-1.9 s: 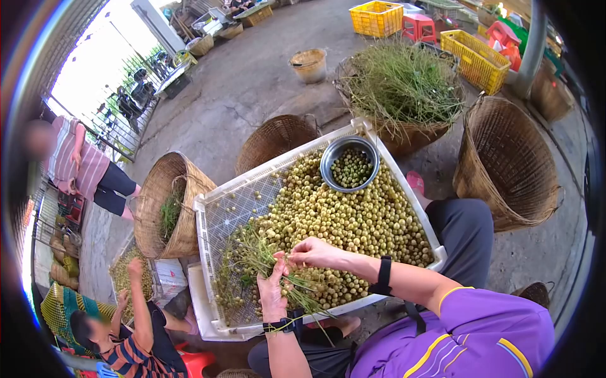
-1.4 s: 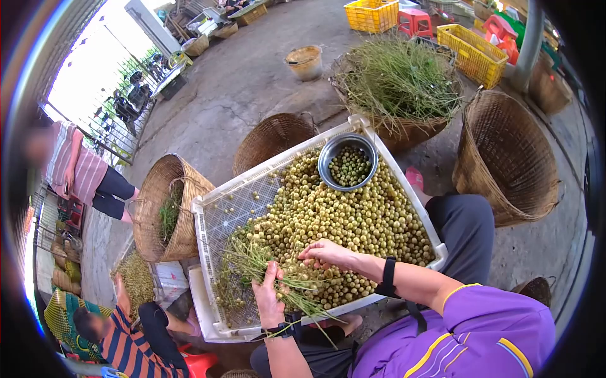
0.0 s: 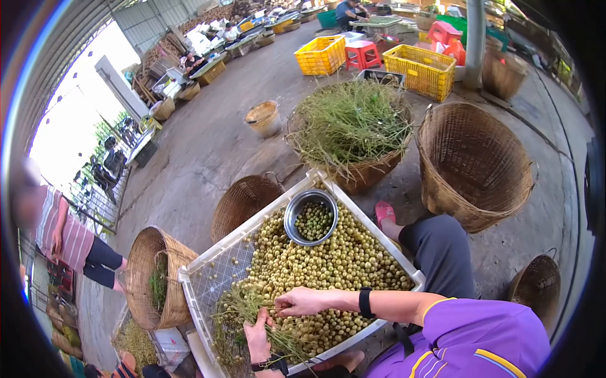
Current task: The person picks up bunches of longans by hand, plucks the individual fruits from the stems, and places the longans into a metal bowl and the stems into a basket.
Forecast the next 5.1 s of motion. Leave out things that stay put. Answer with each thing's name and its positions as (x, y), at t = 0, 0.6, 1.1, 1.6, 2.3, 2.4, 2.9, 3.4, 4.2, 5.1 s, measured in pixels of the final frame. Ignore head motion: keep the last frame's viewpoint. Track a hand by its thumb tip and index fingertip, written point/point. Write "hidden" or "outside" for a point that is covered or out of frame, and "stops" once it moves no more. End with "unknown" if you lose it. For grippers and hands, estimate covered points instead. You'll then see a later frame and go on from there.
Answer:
bunch of green longan stems: (259, 321) (249, 331) (246, 337) (251, 337) (254, 335) (255, 336) (246, 336) (257, 325) (247, 329) (245, 331)
left hand: (263, 310)/(264, 312) (234, 310)/(235, 312) (240, 319)/(246, 324) (245, 320)/(253, 319) (254, 322)/(256, 319) (256, 322)/(257, 319) (239, 320)/(242, 316) (251, 309)/(252, 305) (226, 314)/(230, 308) (229, 320)/(230, 316)
right hand: (281, 315)/(284, 310) (301, 264)/(297, 244) (270, 302)/(256, 293) (257, 312)/(253, 314) (279, 310)/(276, 310) (278, 302)/(274, 301) (285, 289)/(275, 286) (262, 314)/(267, 320) (271, 305)/(269, 310) (267, 319)/(254, 307)

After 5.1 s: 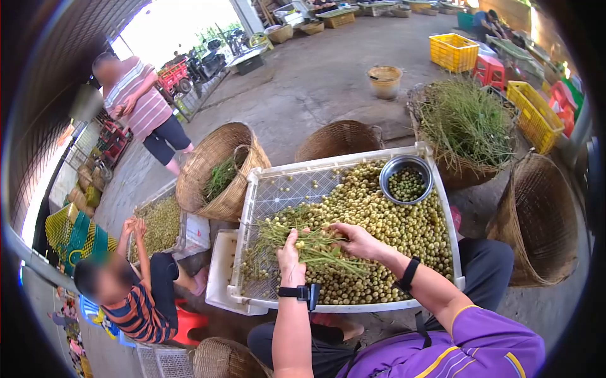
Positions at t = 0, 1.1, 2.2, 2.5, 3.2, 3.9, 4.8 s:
bunch of green longan stems: (303, 248) (292, 256) (296, 256) (309, 249) (320, 255) (322, 258) (323, 249)
left hand: (293, 231)/(295, 228) (276, 241)/(282, 240) (280, 243)/(287, 243) (310, 244)/(316, 249) (324, 256)/(331, 252) (323, 245)/(332, 238) (328, 238)/(328, 239)
right hand: (333, 245)/(327, 229) (356, 240)/(345, 232) (352, 221)/(350, 213) (326, 208)/(320, 199) (339, 209)/(332, 216) (330, 243)/(328, 250) (354, 215)/(346, 214)

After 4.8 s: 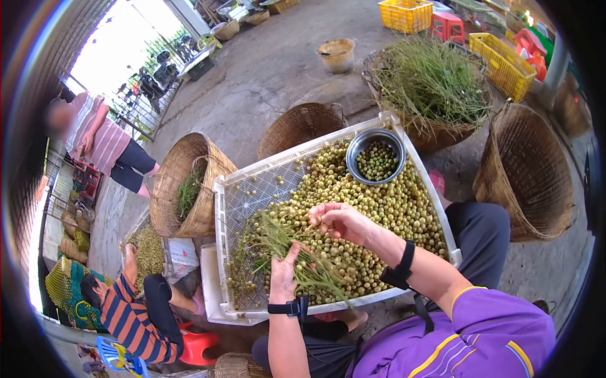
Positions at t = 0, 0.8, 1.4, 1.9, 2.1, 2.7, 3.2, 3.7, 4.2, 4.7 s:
bunch of green longan stems: (295, 255) (293, 258) (296, 258) (287, 258) (285, 261) (297, 255) (283, 256) (292, 260) (287, 258) (287, 260)
left hand: (297, 243)/(300, 243) (288, 241)/(288, 243) (290, 241)/(287, 244) (279, 242)/(284, 242) (275, 245)/(282, 245) (297, 240)/(291, 238) (269, 244)/(278, 244) (285, 243)/(290, 243) (275, 247)/(285, 246) (276, 245)/(278, 244)
right hand: (320, 214)/(311, 214) (328, 230)/(319, 230) (314, 246)/(312, 247) (325, 223)/(321, 231) (329, 221)/(324, 236) (310, 231)/(320, 237) (325, 225)/(319, 229) (311, 237)/(306, 239) (330, 223)/(324, 228) (320, 241)/(310, 246)

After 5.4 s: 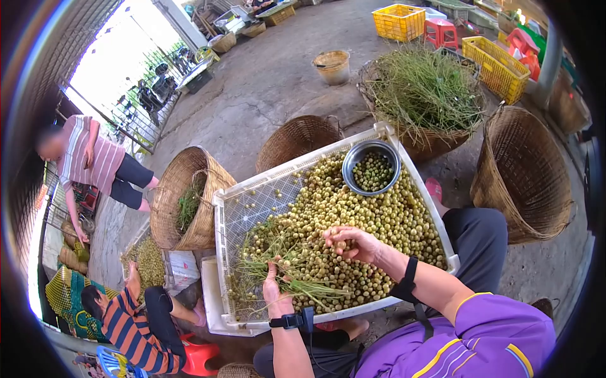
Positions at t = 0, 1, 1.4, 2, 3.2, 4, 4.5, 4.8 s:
bunch of green longan stems: (282, 273) (281, 277) (281, 271) (287, 263) (289, 269) (295, 258) (288, 260) (288, 265)
left hand: (266, 260)/(277, 259) (271, 258)/(270, 257) (282, 257)/(281, 256) (292, 255)/(289, 253) (279, 251)/(279, 245) (299, 246)/(301, 242) (284, 243)/(281, 234) (283, 248)/(286, 237)
right hand: (334, 236)/(324, 235) (310, 254)/(309, 259) (298, 259)/(307, 262) (307, 257)/(310, 253) (306, 243)/(305, 244) (316, 256)/(317, 249) (319, 236)/(312, 218) (308, 223)/(304, 224)

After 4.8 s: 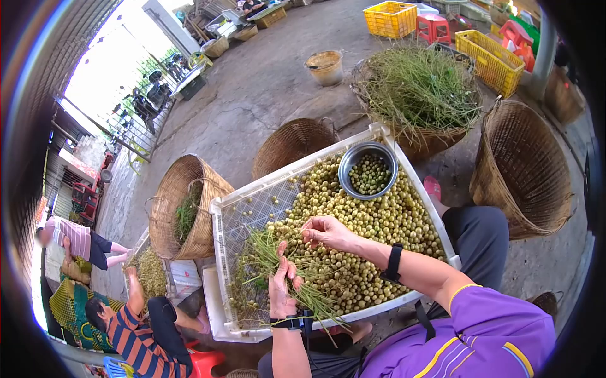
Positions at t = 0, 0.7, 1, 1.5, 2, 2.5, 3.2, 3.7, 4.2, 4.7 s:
bunch of green longan stems: (286, 274) (289, 290) (293, 286) (295, 291) (284, 286) (281, 288) (279, 294) (280, 301) (288, 304) (291, 305)
left hand: (281, 257)/(283, 246) (275, 276)/(285, 284) (282, 276)/(293, 288) (282, 273)/(295, 289) (264, 268)/(275, 279) (258, 272)/(269, 280) (252, 274)/(263, 284) (255, 283)/(268, 295) (269, 286)/(282, 302) (285, 289)/(293, 306)
right hand: (304, 232)/(301, 232) (316, 250)/(308, 249) (303, 249)/(297, 252) (328, 240)/(320, 238) (322, 273)/(303, 273) (320, 257)/(316, 259) (334, 292)/(326, 292) (337, 273)/(330, 282) (312, 300)/(316, 308) (328, 248)/(323, 246)

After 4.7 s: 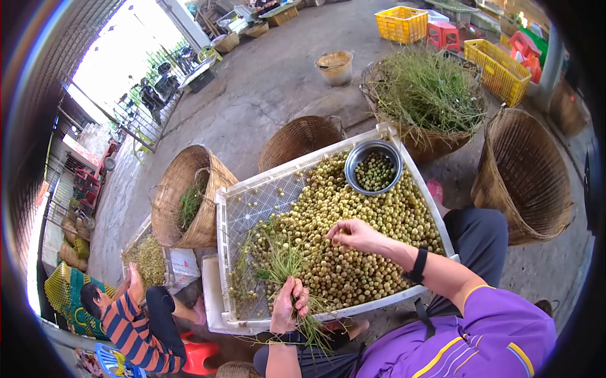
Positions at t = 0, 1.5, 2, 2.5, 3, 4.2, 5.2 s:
bunch of green longan stems: (294, 293) (304, 295) (307, 289) (313, 278) (318, 267) (262, 304) (255, 289)
left hand: (288, 277)/(296, 295) (308, 273)/(310, 292) (315, 277)/(316, 295) unknown
right hand: (332, 238)/(328, 237) (341, 259)/(334, 261) (356, 243)/(348, 245) unknown

